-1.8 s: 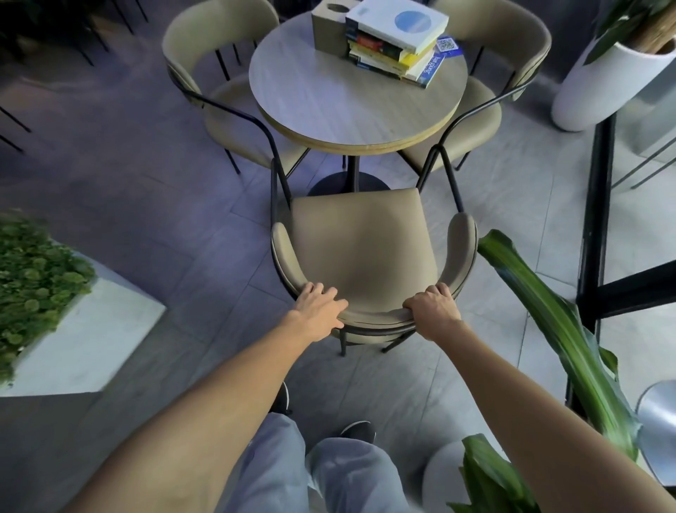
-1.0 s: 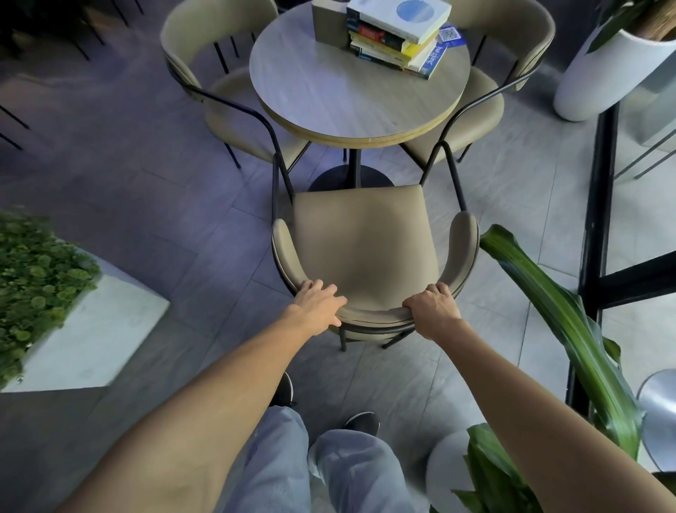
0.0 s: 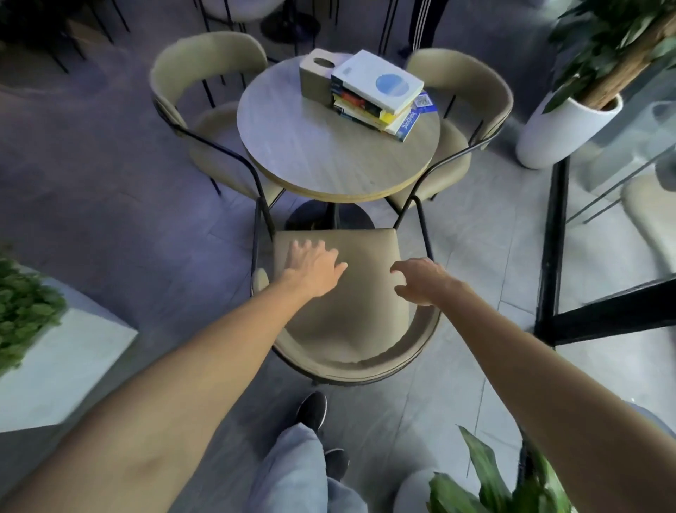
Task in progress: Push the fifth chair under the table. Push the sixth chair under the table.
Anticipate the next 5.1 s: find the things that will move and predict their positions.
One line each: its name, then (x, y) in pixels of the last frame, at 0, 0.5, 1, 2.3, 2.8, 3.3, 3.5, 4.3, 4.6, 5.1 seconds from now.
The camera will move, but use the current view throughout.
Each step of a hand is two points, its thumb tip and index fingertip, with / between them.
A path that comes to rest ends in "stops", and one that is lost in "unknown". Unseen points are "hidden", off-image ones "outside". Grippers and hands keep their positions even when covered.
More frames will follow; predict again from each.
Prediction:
beige padded chair with black frame: (454, 132) (454, 132) (454, 132) (454, 132) (454, 132) (454, 132) (454, 132) (439, 123) stops
left hand: (343, 262)/(327, 256) (362, 171)/(346, 172) (423, 164)/(408, 169) (501, 69)/(486, 76) (491, 66)/(478, 73) (505, 71)/(494, 82) (507, 78)/(497, 91) (505, 91)/(497, 94) (509, 90)/(501, 93) (512, 90)/(503, 93)
right hand: (396, 286)/(390, 269) (410, 186)/(401, 177) (483, 161)/(463, 153) (525, 55)/(506, 59) (494, 43)/(477, 53) (482, 49)/(476, 63) (482, 60)/(477, 73) (475, 68)/(472, 82) (478, 66)/(476, 81) (480, 67)/(478, 81)

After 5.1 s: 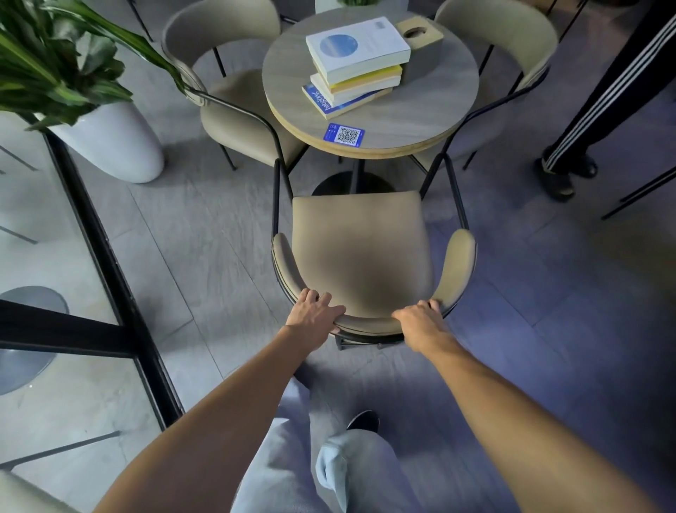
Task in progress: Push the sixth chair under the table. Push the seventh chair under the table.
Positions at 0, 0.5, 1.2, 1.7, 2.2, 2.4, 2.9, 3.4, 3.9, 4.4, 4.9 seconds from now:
left hand: (333, 323)/(339, 309) (333, 327)/(338, 312) (350, 318)/(343, 303) (402, 209)/(396, 198) (500, 137)/(478, 134) (521, 120)/(497, 120) (532, 27)/(510, 31) outside outside outside outside/(538, 17)
right hand: (417, 324)/(396, 318) (417, 326)/(394, 320) (415, 332)/(395, 315) (456, 237)/(442, 223) (545, 153)/(521, 141) (564, 120)/(540, 108) (583, 27)/(561, 22) outside outside outside outside/(510, 8)

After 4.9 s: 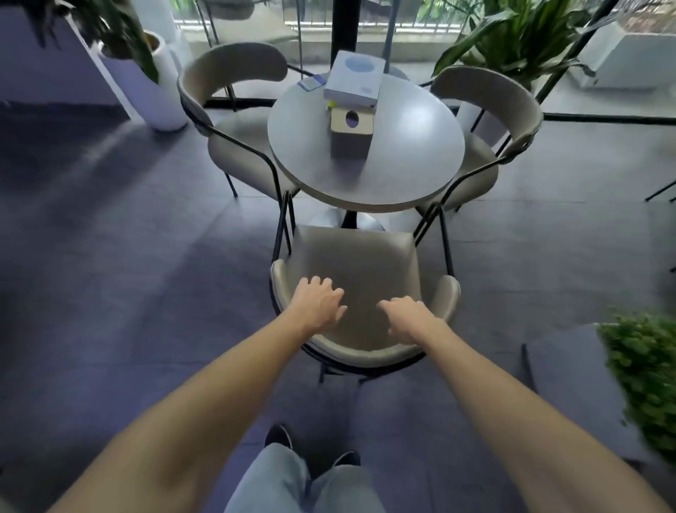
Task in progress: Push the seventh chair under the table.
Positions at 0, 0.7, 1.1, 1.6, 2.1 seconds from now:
beige padded chair with black frame: (357, 291) (356, 297) (356, 302) (356, 310) (357, 316)
left hand: (345, 305)/(332, 295) (328, 345)/(325, 341) (327, 353)/(324, 349) (327, 366)/(324, 361) (329, 375)/(325, 370)
right hand: (393, 325)/(385, 310) (379, 347)/(383, 356) (378, 356)/(381, 363) (379, 369)/(382, 375) (379, 377)/(382, 383)

